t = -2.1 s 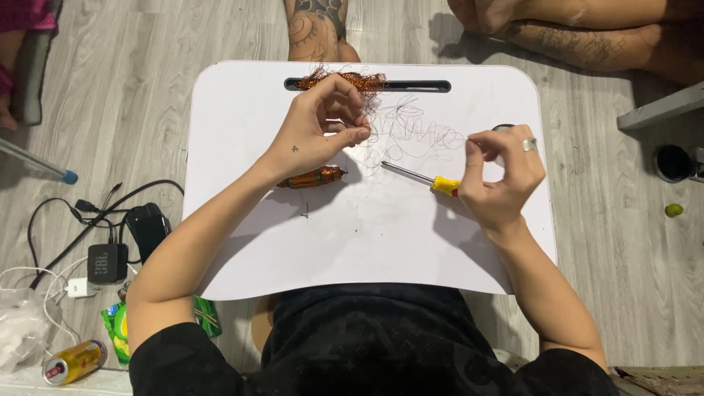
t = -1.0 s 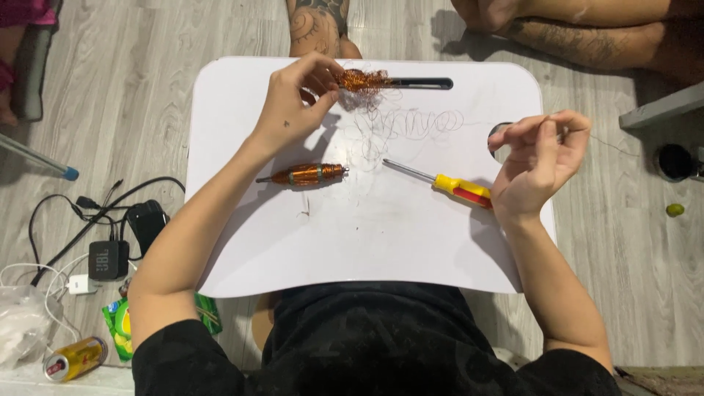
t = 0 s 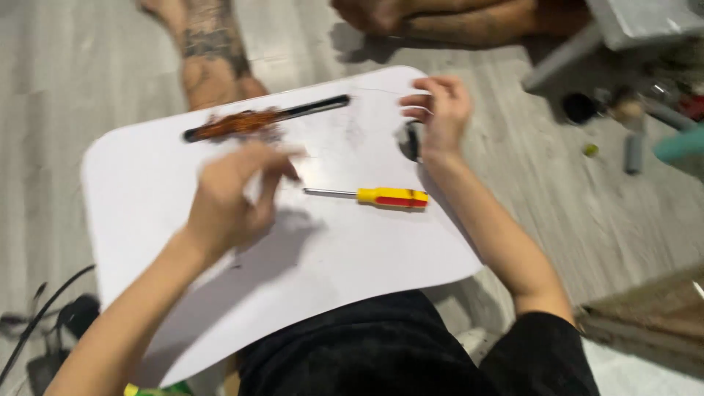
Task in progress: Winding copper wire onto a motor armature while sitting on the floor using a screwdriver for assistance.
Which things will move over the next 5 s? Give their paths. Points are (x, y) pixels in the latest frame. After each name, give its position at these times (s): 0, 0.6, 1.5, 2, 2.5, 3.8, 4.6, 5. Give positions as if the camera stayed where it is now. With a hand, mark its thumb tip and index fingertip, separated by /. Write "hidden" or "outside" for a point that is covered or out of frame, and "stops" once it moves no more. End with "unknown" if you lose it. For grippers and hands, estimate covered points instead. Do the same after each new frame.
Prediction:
yellow and red screwdriver: (367, 196) (367, 196) (367, 196) (343, 221) (314, 221) (279, 178) (248, 164) (222, 152)
loose thin copper wire strand: (354, 123) (354, 135) (333, 147) (337, 135) (320, 148) (332, 145) (340, 141) (339, 140)
left hand: (284, 168)/(303, 165) (437, 360)/(438, 369) (392, 235)/(414, 202) (350, 271)/(354, 250) (296, 234)/(315, 207) (277, 208)/(276, 175) (246, 184)/(245, 142) (225, 172)/(215, 127)
right hand: (429, 79)/(432, 82) (413, 97)/(418, 95) (415, 92)/(418, 92) (408, 92)/(413, 91) (367, 116)/(366, 111) (340, 167)/(345, 172) (319, 201)/(323, 207) (319, 211)/(327, 215)

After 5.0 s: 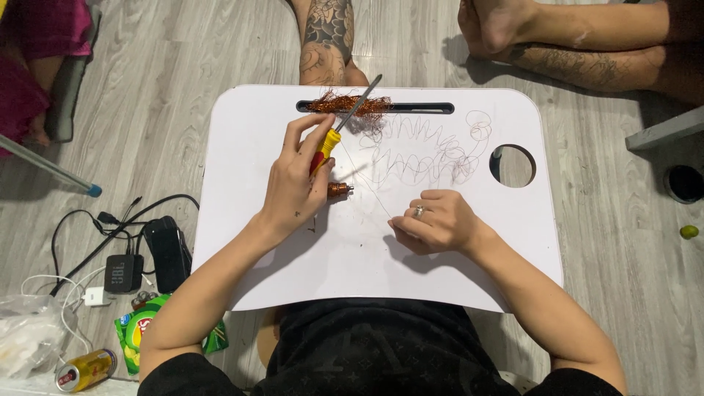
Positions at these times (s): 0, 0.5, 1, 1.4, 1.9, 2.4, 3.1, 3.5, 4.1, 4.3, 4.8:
yellow and red screwdriver: (331, 139) (358, 170) (369, 188) (367, 185) (372, 200) (368, 209) (367, 210) (365, 222) (366, 222) (359, 211) (358, 209)
loose thin copper wire strand: (436, 157) (441, 155) (432, 154) (444, 156) (436, 152) (436, 152) (434, 154) (431, 151) (429, 141) stops
left hand: (327, 157)/(336, 116) (348, 184)/(369, 155) (355, 199)/(380, 172) (362, 197)/(376, 170) (376, 208)/(381, 192) (375, 215)/(376, 203) (374, 215)/(374, 206) (373, 224)/(371, 217) (371, 224)/(362, 220) (364, 213)/(357, 210) (364, 209)/(368, 205)
right hand: (396, 219)/(401, 224) (399, 200)/(390, 195) (390, 204)/(385, 198) (395, 193)/(386, 193) (388, 208)/(379, 217) (385, 214)/(382, 226) (383, 215)/(378, 228) (386, 217)/(383, 220) (380, 218)/(385, 220) (383, 220)/(387, 224) (386, 219)/(386, 223)

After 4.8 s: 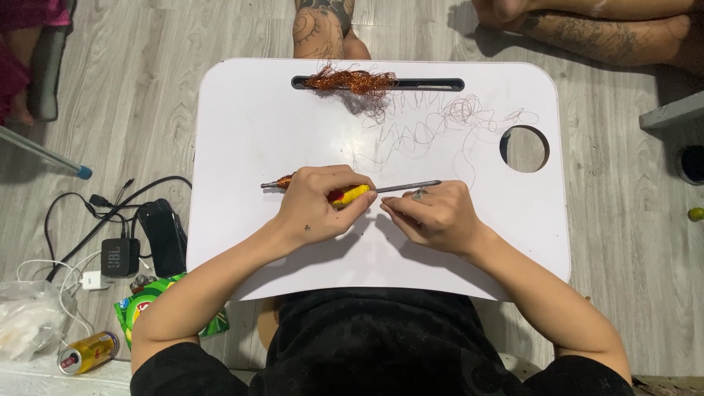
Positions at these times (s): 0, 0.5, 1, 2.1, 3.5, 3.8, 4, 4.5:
yellow and red screwdriver: (362, 192) (371, 214) (370, 218) (365, 197) (368, 199) (365, 191) (365, 197) (372, 226)
loose thin copper wire strand: (440, 121) (442, 120) (443, 124) (449, 138) (444, 140) (445, 137) (445, 135) (440, 129)
left hand: (368, 193)/(372, 189) (380, 220)/(379, 208) (379, 222)/(386, 196) (372, 197)/(376, 196) (376, 201)/(374, 199) (371, 192)/(376, 193) (374, 199)/(379, 194) (380, 231)/(378, 226)
right hand: (391, 203)/(391, 208) (389, 202)/(393, 201) (395, 190)/(402, 196) (388, 205)/(386, 210) (398, 211)/(396, 215) (405, 207)/(394, 206) (402, 202)/(394, 205) (402, 189)/(402, 190)

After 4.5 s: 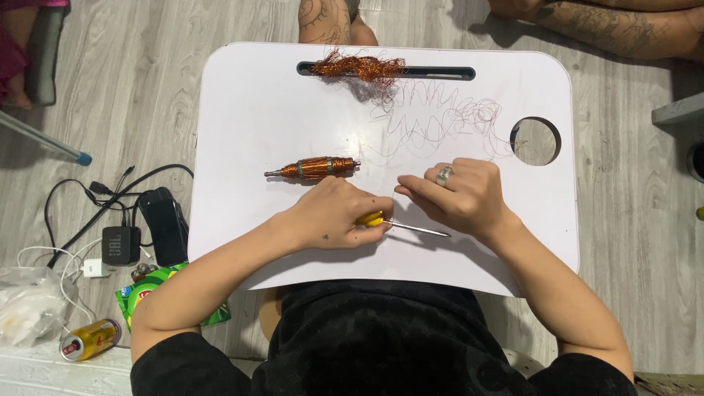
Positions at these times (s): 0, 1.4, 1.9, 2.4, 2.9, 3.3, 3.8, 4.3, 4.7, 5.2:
yellow and red screwdriver: (375, 219) (371, 219) (376, 206) (364, 173) (375, 210) (380, 221) (378, 206) (368, 180) (377, 216) (380, 223)
left hand: (383, 225)/(382, 219) (379, 223)/(378, 214) (380, 209)/(385, 207) (371, 172)/(381, 176) (385, 212)/(387, 211) (393, 230)/(395, 206) (391, 212)/(391, 206) (375, 175)/(384, 176) (388, 219)/(392, 221) (390, 230)/(390, 202)
right hand: (408, 182)/(408, 183) (404, 180)/(404, 183) (414, 184)/(416, 186) (407, 198)/(413, 205) (408, 177)/(411, 181) (405, 184)/(412, 189) (409, 189)/(412, 195) (394, 207)/(391, 208) (396, 189)/(397, 190) (408, 189)/(408, 193)

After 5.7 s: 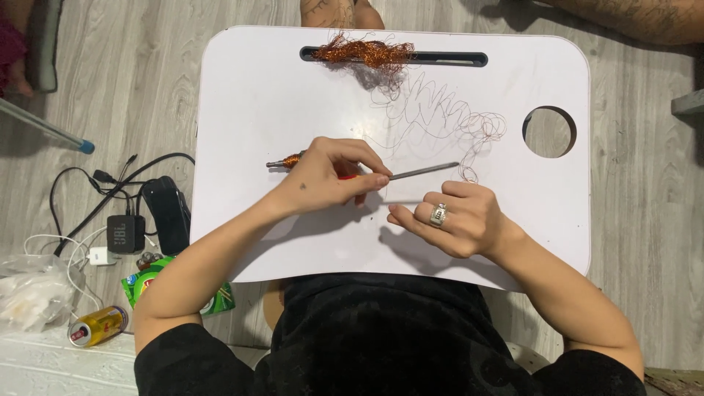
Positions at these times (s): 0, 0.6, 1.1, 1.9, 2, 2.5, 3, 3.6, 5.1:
yellow and red screwdriver: (374, 180) (383, 220) (385, 208) (368, 169) (377, 185) (381, 193) (380, 179) (372, 148) (379, 159)
loose thin copper wire strand: (451, 123) (456, 108) (467, 110) (451, 98) (451, 96) (446, 98) (449, 103) (451, 102) (455, 106)
left hand: (381, 182)/(386, 179) (394, 225)/(398, 220) (395, 216)/(391, 211) (376, 171)/(379, 167) (383, 196)/(385, 183) (389, 209)/(388, 189) (389, 191)/(390, 178) (375, 153)/(383, 134) (385, 172)/(391, 165)
right hand: (394, 206)/(399, 211) (408, 179)/(411, 181) (415, 180)/(416, 181) (408, 170)/(397, 169) (411, 164)/(403, 164) (414, 161)/(413, 162) (408, 181)/(409, 186) (404, 174)/(402, 175) (403, 189)/(405, 193)

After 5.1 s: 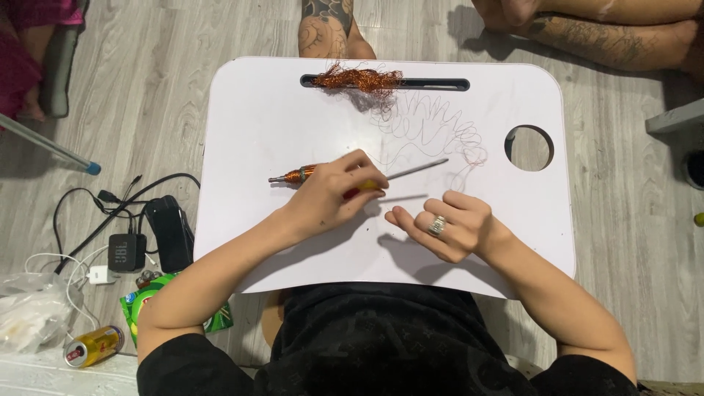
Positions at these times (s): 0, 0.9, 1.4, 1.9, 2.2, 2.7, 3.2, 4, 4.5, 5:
yellow and red screwdriver: (374, 183) (383, 208) (382, 202) (366, 164) (365, 165) (355, 155) (372, 187) (377, 216) (358, 169) (379, 206)
loose thin copper wire strand: (440, 134) (440, 136) (435, 140) (428, 127) (437, 126) (429, 128) (428, 129) (451, 133) (448, 126) (449, 127)
left hand: (380, 195)/(385, 188) (393, 223)/(398, 202) (383, 209)/(396, 181) (376, 169)/(373, 171) (373, 172)/(374, 160) (356, 154)/(362, 153) (382, 198)/(380, 177) (377, 221)/(398, 197) (358, 174)/(364, 182) (378, 213)/(389, 169)
right hand: (397, 207)/(399, 212) (421, 166)/(418, 169) (415, 180)/(414, 185) (407, 183)/(409, 187) (411, 168)/(414, 173) (413, 164)/(413, 165) (403, 180)/(400, 183) (410, 186)/(427, 192) (416, 172)/(430, 176) (413, 171)/(419, 179)

